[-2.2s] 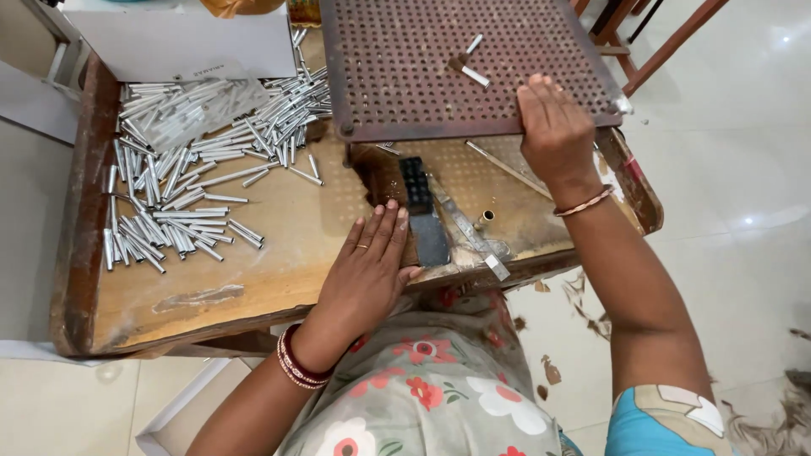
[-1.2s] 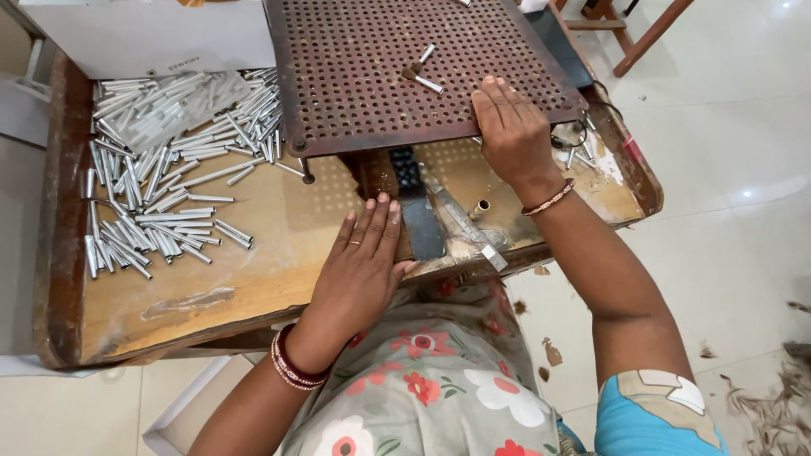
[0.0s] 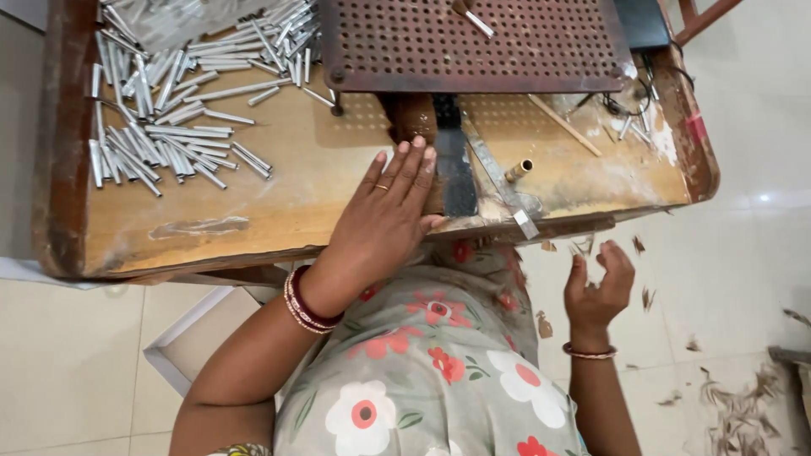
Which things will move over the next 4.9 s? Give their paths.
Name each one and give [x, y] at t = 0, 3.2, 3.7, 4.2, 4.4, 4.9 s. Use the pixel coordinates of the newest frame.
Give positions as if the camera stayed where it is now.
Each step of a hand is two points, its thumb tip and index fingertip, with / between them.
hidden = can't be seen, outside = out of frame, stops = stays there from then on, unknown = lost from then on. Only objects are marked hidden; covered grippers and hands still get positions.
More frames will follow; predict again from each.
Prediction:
wooden stick with metal tip: hidden [410, 319] [420, 335] [590, 326] [748, 317] [590, 128]
right hand: [580, 252]/[603, 244] [402, 350]/[415, 337] [407, 371]/[415, 364] [516, 354]/[518, 351] [655, 345]/[665, 340] [631, 213]/[620, 192]

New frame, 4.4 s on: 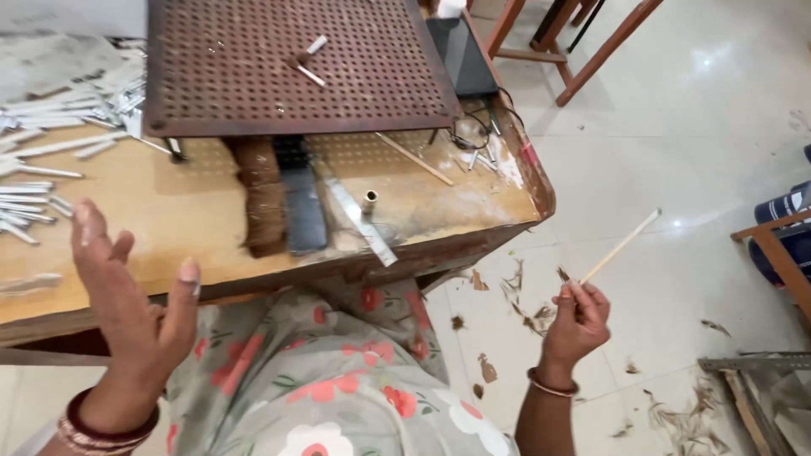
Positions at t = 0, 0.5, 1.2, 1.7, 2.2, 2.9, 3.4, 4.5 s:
wooden stick with metal tip: [618, 248] [385, 173] [303, 214] stops
small tuft of brown bristles: hidden hidden hidden hidden [307, 273] [310, 271] [319, 302] hidden
left hand: [185, 264]/[85, 217] [222, 318]/[101, 270] [188, 326]/[202, 238] [186, 334]/[220, 226] [236, 267]/[173, 224] [310, 276]/[298, 265] [305, 304]/[308, 308] [381, 218]/[376, 145]
right hand: [560, 289]/[566, 283] [447, 213]/[434, 201] [321, 280]/[313, 204] [343, 261]/[317, 191] [320, 272]/[317, 262] [319, 258]/[334, 252] [332, 298]/[352, 285] [404, 198]/[411, 195]

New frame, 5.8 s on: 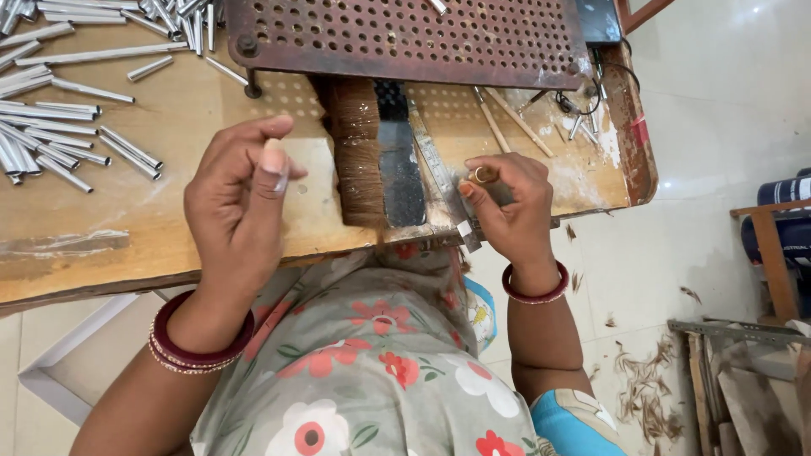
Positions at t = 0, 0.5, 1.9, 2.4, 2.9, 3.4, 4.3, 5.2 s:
short brass tube: [483, 177] [469, 174] stops
small tuft of brown bristles: [483, 174] hidden [472, 238] [434, 236] [420, 238] [487, 223] [458, 240] [451, 257]
left hand: [293, 162]/[291, 147] [278, 163]/[260, 158] [453, 231]/[448, 246] [411, 221]/[408, 231] [413, 238]/[411, 245] [148, 66]/[159, 55] [418, 262]/[420, 246] [411, 257]/[410, 238]
right hand: [456, 185]/[470, 167] [448, 184]/[474, 173] [494, 252]/[484, 232] [465, 235]/[483, 215] [421, 244]/[434, 235] [503, 230]/[503, 213] [473, 240]/[468, 228] [451, 261]/[458, 246]

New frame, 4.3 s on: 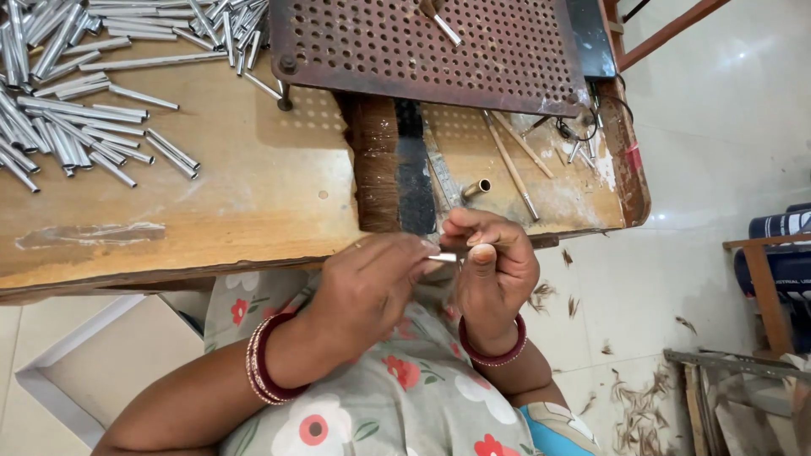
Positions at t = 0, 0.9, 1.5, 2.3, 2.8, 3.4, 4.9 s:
wooden stick with metal tip: [511, 165] [511, 165] [511, 165] [511, 165] [510, 165] [419, 254] [510, 173]
small tuft of brown bristles: [466, 252] [460, 267] [455, 263] hidden hidden hidden hidden
silver metal ferrule: [440, 257] [442, 265] [427, 262] [414, 262] [339, 215] [358, 216] [420, 282]
left hand: [427, 272]/[431, 256] [422, 266]/[423, 247] [416, 266]/[412, 251] [417, 270]/[415, 250] [340, 219]/[342, 209] [357, 223]/[360, 215] [400, 262]/[401, 266]
right hand: [482, 252]/[476, 241] [460, 271]/[467, 258] [459, 278]/[470, 243] [444, 275]/[450, 258] [524, 195]/[530, 191] [455, 270]/[465, 259] [430, 301]/[432, 287]

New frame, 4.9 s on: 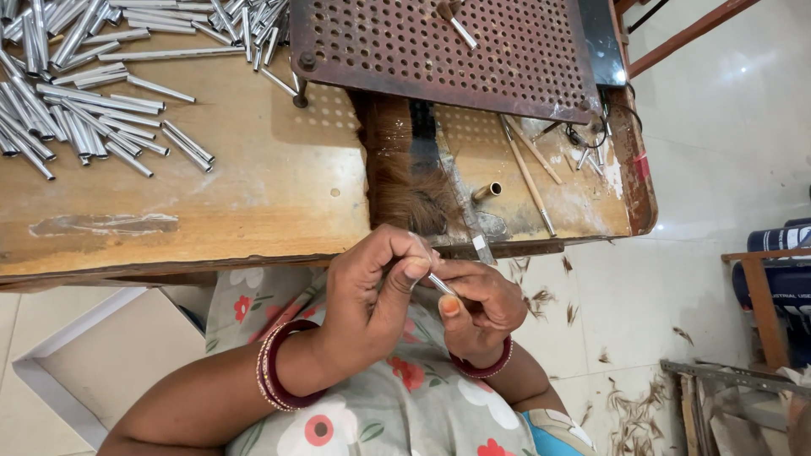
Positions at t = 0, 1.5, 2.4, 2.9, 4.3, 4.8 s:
silver metal ferrule: [437, 281] [431, 278] [441, 279] [449, 295] [492, 290] [504, 186]
left hand: [421, 259]/[420, 264] [424, 260]/[425, 262] [427, 263]/[427, 254] [455, 286]/[452, 279] [488, 292]/[473, 303] [370, 189]/[368, 152]
right hand: [447, 300]/[447, 287] [436, 291]/[439, 279] [445, 292]/[435, 282] [461, 305]/[474, 292] [498, 299]/[498, 286] [507, 152]/[520, 115]

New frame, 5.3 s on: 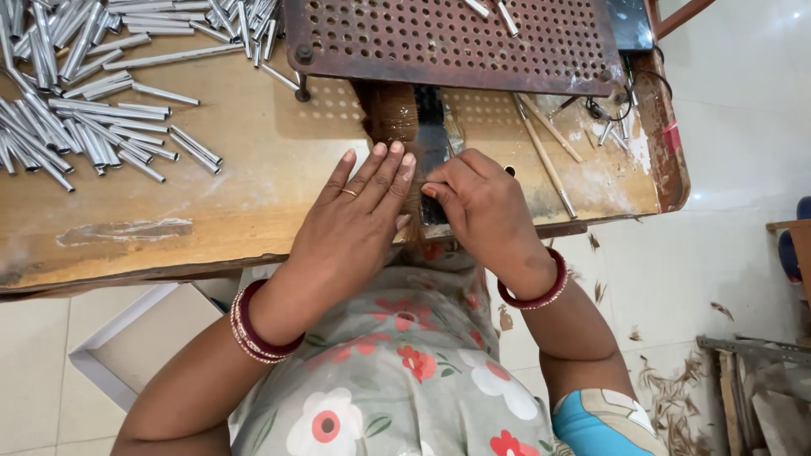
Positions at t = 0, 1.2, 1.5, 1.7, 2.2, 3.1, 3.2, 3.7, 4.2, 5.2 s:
left hand: [399, 222]/[405, 159] [380, 219]/[402, 161] [387, 196]/[382, 130] [399, 222]/[397, 144] [401, 220]/[397, 158] [356, 182]/[362, 106] [345, 179]/[361, 105] [339, 184]/[377, 106] [359, 189]/[385, 111] [362, 177]/[383, 107]
right hand: [429, 190]/[435, 180] [458, 303]/[458, 290] [462, 303]/[460, 266] [446, 225]/[448, 192] [445, 208]/[451, 205] [469, 184]/[441, 111] [406, 212]/[405, 140] [561, 167]/[566, 141] [628, 170]/[638, 151] [414, 164]/[423, 163]

